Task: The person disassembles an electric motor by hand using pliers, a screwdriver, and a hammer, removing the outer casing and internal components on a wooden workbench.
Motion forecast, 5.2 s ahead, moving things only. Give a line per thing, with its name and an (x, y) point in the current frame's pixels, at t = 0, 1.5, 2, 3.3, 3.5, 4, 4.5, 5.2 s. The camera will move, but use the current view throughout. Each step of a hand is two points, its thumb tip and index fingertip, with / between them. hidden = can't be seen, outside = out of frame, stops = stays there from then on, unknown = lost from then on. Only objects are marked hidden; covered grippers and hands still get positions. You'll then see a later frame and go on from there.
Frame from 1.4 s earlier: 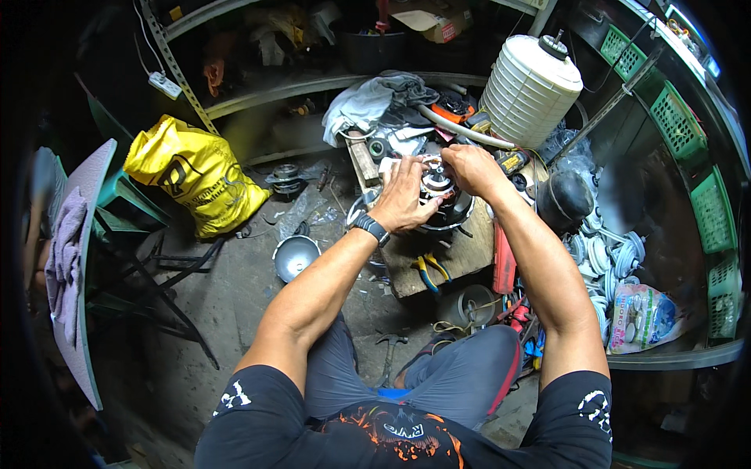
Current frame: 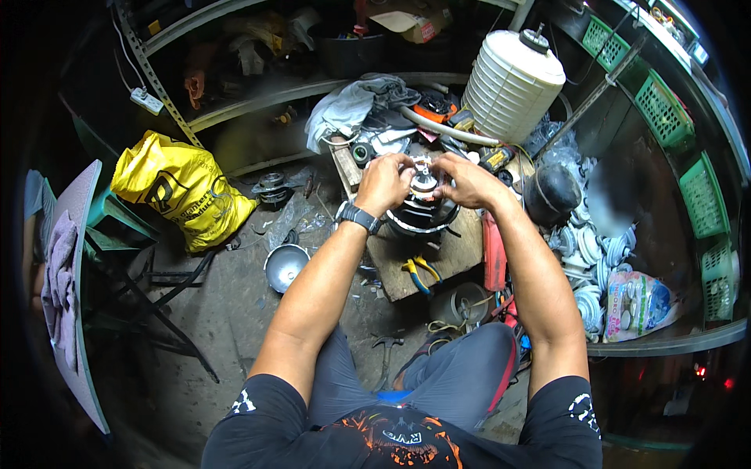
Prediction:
yellow and blue pliers: (419, 271) (472, 224) (473, 209) (462, 158) (463, 159) (470, 167) (471, 164) (479, 169)
left hand: (410, 170)/(408, 165) (463, 208)/(454, 209) (474, 203)/(471, 219) (426, 212)/(404, 155) (427, 211)/(406, 155) (439, 206)/(409, 156) stops
right hand: (437, 193)/(431, 167) (498, 236)/(485, 230) (489, 227)/(490, 208) (476, 146)/(458, 137) (477, 150)/(463, 142) (483, 165)/(476, 152) (488, 156)/(473, 145) (494, 161)/(478, 145)

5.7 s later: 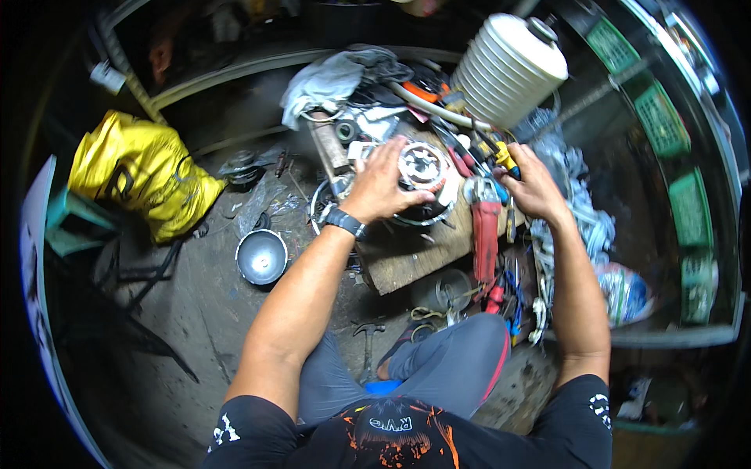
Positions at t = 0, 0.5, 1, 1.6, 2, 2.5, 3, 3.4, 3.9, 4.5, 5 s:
yellow and blue pliers: (501, 155) (487, 368) (457, 345) (431, 342) (362, 324) stops
red-handled claw hammer: hidden hidden hidden hidden hidden hidden (541, 281) (545, 319) (500, 322) (511, 208) (504, 190)
left hand: (428, 201)/(401, 139) (391, 182)/(380, 136) (303, 262)/(306, 248) (378, 317)/(377, 303) (348, 310)/(346, 311) (342, 306)/(336, 310) (340, 309)/(333, 298) (376, 348)/(377, 337) (387, 329)/(394, 317) (391, 328)/(399, 314) (408, 320)/(417, 305)
right hand: (496, 177)/(503, 159) (472, 363)/(470, 366) (433, 345)/(436, 340) (482, 316)/(482, 293) (469, 293)/(477, 287) (500, 276)/(500, 275) (526, 299)/(525, 285) (531, 317)/(528, 315) (496, 327)/(490, 330) (503, 212)/(513, 200) (502, 199)/(511, 188)

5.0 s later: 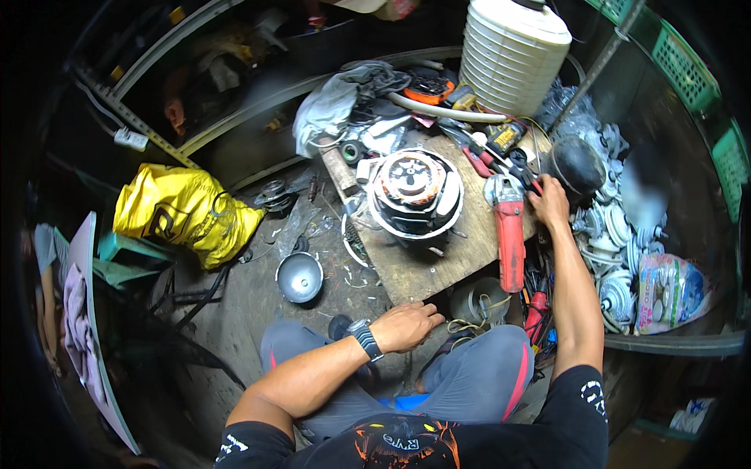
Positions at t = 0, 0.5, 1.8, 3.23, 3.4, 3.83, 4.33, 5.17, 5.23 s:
red-handled claw hammer: (534, 183) (574, 247) (531, 316) (648, 371) (649, 402) (654, 446) (661, 384) (666, 415) (643, 439)
blue-handled screwdriver: (516, 171) (582, 238) (549, 295) (538, 250) (535, 253) (537, 258) (539, 256) (535, 243) (541, 242)
left hand: (430, 334)/(441, 318) (496, 300)/(511, 271) (532, 308)/(553, 252) (513, 248)/(540, 229) (512, 251)/(537, 233) (513, 254)/(538, 238) (516, 247)/(542, 234) (512, 241)/(533, 220) (513, 234)/(534, 215)
right hand: (533, 194)/(541, 180) (583, 252)/(592, 228) (549, 316)/(562, 279) (635, 377)/(626, 355) (639, 416)/(633, 379) unknown

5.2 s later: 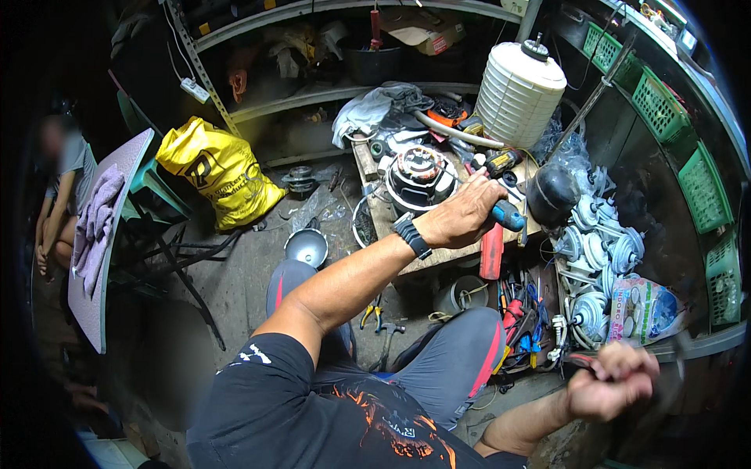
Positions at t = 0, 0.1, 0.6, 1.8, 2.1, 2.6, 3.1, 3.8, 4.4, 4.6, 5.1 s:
red-handled claw hammer: (634, 371) (612, 389) (601, 387) (594, 300) (630, 345) (647, 336) (634, 309) (641, 357) (573, 295) (627, 338) (580, 293)
blue-handled screwdriver: (507, 216) (512, 216) (507, 217) (500, 238) (510, 213) (515, 207) (516, 213) (510, 204) (517, 193) (510, 190) (522, 155)
left hand: (491, 217)/(505, 196) (492, 211)/(506, 192) (491, 212)/(508, 194) (487, 228)/(499, 211) (499, 216)/(506, 193) (501, 208)/(510, 183) (498, 212)/(508, 193) (495, 206)/(506, 185) (498, 196)/(510, 172) (495, 195)/(507, 171) (511, 171)/(519, 148)
right hand: (652, 385)/(634, 360) (632, 405)/(622, 373) (626, 398)/(616, 367) (590, 304)/(565, 302) (629, 356)/(611, 324) (655, 354)/(643, 316) (630, 307)/(615, 292) (670, 371)/(647, 355) (581, 295)/(565, 295) (624, 343)/(610, 318) (583, 291)/(567, 295)

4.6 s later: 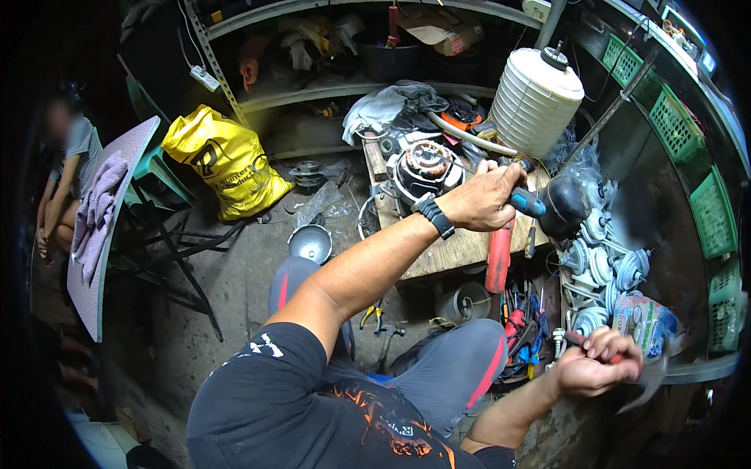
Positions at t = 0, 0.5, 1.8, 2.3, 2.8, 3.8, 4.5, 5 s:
red-handled claw hammer: (628, 361) (585, 311) (486, 221) (481, 220) hidden hidden hidden hidden
blue-handled screwdriver: (524, 202) (539, 167) (462, 266) (468, 259) stops
left hand: (508, 206)/(523, 182) (527, 182)/(536, 160) (462, 266)/(475, 254) (421, 188)/(423, 188) (412, 166)/(407, 156) (423, 158)/(419, 152) stops
right hand: (625, 365)/(613, 339) (589, 309)/(572, 312) (484, 227)/(490, 215) (478, 230)/(485, 216) (468, 186)/(475, 175) (437, 177)/(448, 161) stops

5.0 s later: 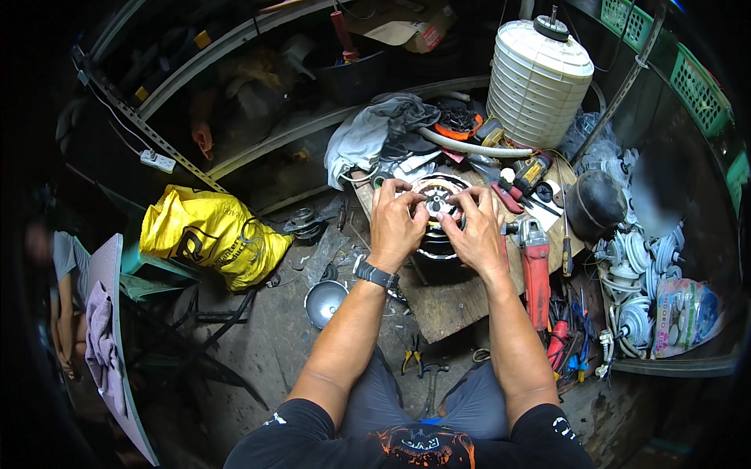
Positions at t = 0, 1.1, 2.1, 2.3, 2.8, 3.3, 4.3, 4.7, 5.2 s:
left hand: (421, 207)/(420, 199) (395, 233)/(389, 211) (410, 229)/(405, 210) (403, 226)/(393, 203) (418, 226)/(404, 197) (423, 228)/(405, 193) (435, 228)/(406, 183) (437, 230)/(407, 184) (439, 226)/(404, 167)
right hand: (443, 217)/(453, 199) (499, 231)/(505, 216) (490, 248)/(495, 232) (488, 256)/(491, 241) (481, 266)/(482, 250) stops

